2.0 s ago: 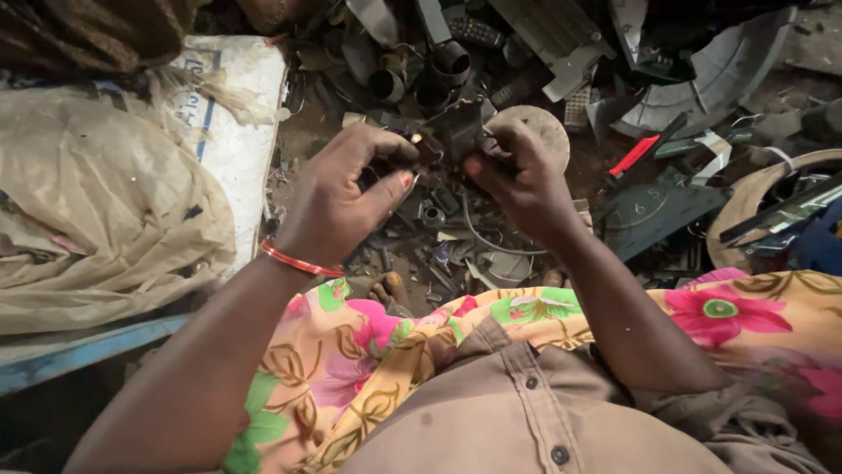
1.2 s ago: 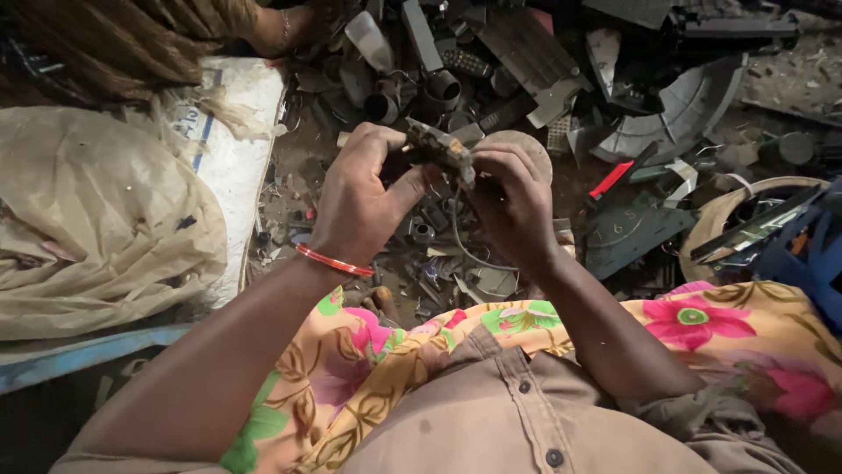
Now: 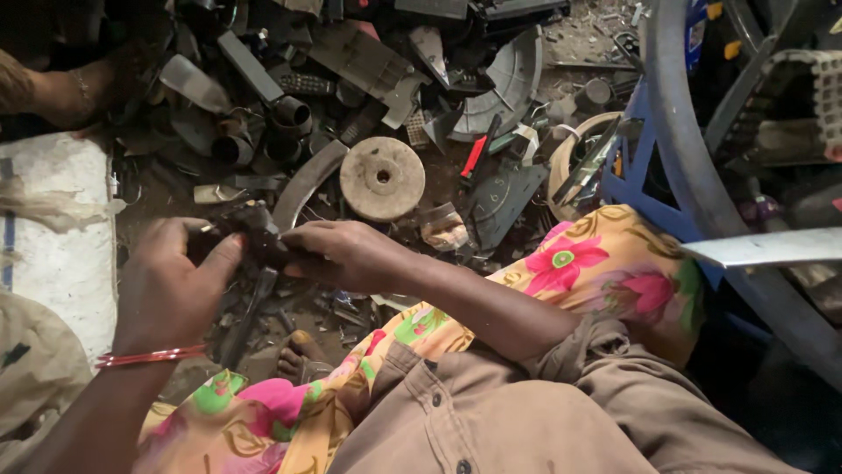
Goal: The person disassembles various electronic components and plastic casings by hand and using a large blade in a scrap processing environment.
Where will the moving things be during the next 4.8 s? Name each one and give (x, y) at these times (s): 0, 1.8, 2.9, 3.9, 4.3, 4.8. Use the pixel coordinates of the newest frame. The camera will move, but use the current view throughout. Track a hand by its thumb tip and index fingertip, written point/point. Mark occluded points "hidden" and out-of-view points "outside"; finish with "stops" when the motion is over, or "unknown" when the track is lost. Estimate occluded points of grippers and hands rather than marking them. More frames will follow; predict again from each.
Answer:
grey set-top box: hidden hidden hidden (199, 207) (199, 254) (288, 161)
left hand: (239, 242)/(207, 234) (197, 337)/(183, 329) (176, 341)/(159, 336) (89, 243)/(85, 219) (77, 251)/(81, 269) (153, 268)/(152, 252)
right hand: (293, 273)/(282, 242) (469, 34)/(473, 35) (426, 31)/(432, 20) (260, 163)/(241, 195) (239, 217)/(224, 252) (313, 173)/(314, 143)

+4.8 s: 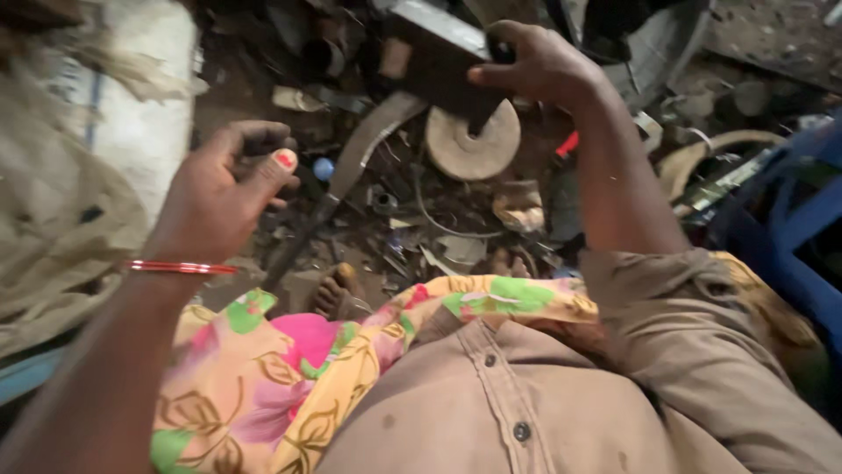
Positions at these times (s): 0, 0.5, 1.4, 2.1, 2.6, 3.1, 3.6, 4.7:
grey set-top box: (441, 59) hidden hidden (485, 73) (500, 78) (456, 86) (481, 75) (485, 86)
large curved blade: (353, 161) (353, 161) (353, 161) (353, 161) (390, 115) (414, 71) (439, 26) (425, 66)
left hand: (287, 158)/(283, 134) (298, 186)/(299, 171) (312, 203)/(312, 186) (328, 195)/(313, 184) (382, 197)/(373, 188) (391, 192)/(368, 164) (422, 161)/(402, 159) (428, 159)/(408, 168)
right hand: (470, 84)/(475, 43) (563, 16)/(571, 23) (546, 52)/(574, 20) (490, 120)/(518, 85) (510, 116)/(532, 74) (479, 126)/(493, 93) (507, 114)/(517, 87) (501, 129)/(520, 95)

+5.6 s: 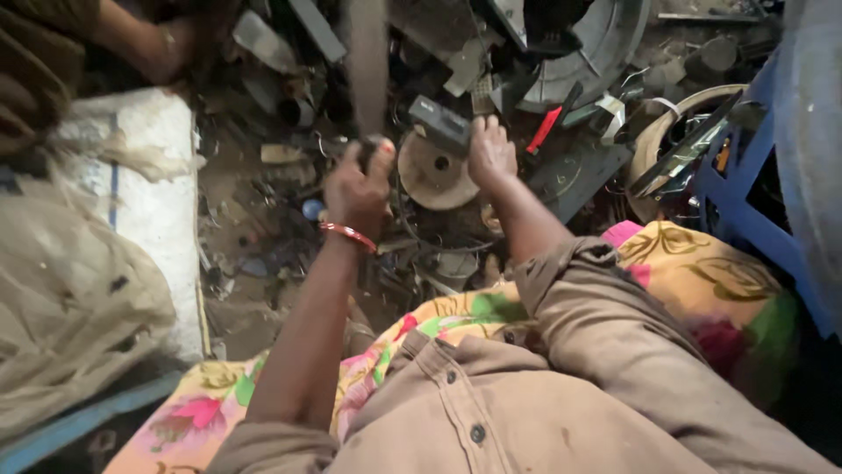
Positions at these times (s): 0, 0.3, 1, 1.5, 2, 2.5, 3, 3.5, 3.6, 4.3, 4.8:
grey set-top box: (441, 125) (441, 119) (437, 121) (472, 67) (438, 149) (448, 129) (446, 130) (445, 132) (447, 130) stops
large curved blade: (368, 72) (174, 94) (420, 129) (397, 86) (397, 127) (413, 141) (357, 63) (355, 84) (307, 45) (361, 82) (171, 113)
left hand: (384, 147)/(376, 149) (360, 118)/(356, 103) (400, 210)/(382, 217) (386, 201)/(377, 201) (391, 211)/(380, 214) (398, 224)/(380, 223) (311, 72)/(313, 61) (380, 168)/(376, 189) (343, 130)/(349, 148) (383, 169)/(373, 186) (342, 129)/(320, 117)
right hand: (471, 155)/(477, 125) (475, 159)/(478, 127) (461, 142)/(476, 126) (480, 60)/(499, 40) (464, 170)/(466, 137) (467, 165)/(481, 133) (470, 168)/(481, 136) (473, 166)/(483, 135) (475, 165)/(483, 135) stops

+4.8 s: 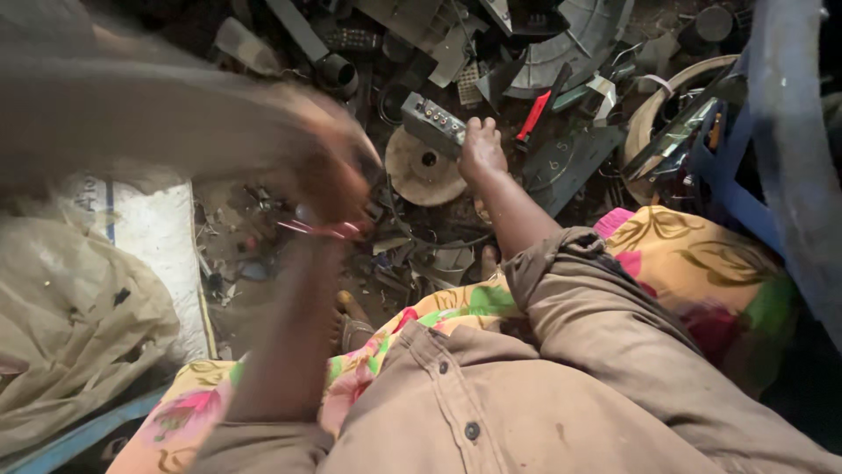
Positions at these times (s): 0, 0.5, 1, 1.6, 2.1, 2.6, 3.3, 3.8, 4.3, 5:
grey set-top box: (434, 124) (437, 118) (379, 88) (328, 98) (370, 110) (409, 91) (424, 126) (464, 151) (447, 142) (442, 120)
large curved blade: (145, 125) (352, 119) (338, 185) (328, 192) (319, 199) (319, 199) (319, 199) (319, 199) (319, 199) (342, 202)
left hand: (322, 132)/(300, 121) (370, 203)/(360, 212) (329, 222)/(310, 224) (342, 137)/(242, 52) (386, 192)/(257, 86) (426, 230)/(344, 111) (392, 177)/(362, 108) (444, 224)/(436, 223) (412, 203)/(408, 194) (334, 292)/(319, 277)
right hand: (467, 157)/(473, 128) (450, 152)/(469, 129) (418, 130)/(431, 87) (383, 161)/(397, 111) (453, 150)/(440, 109) (499, 97)/(449, 78) (458, 158)/(469, 90) (484, 173)/(503, 140) (465, 163)/(476, 131) (458, 149)/(474, 116)

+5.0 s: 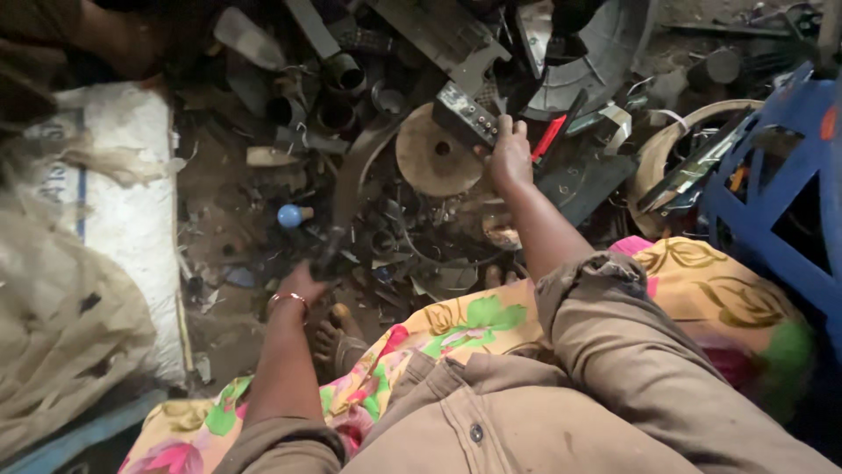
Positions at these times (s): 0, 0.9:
large curved blade: (347, 191) (428, 111)
left hand: (328, 284)/(312, 266) (392, 232)/(368, 209)

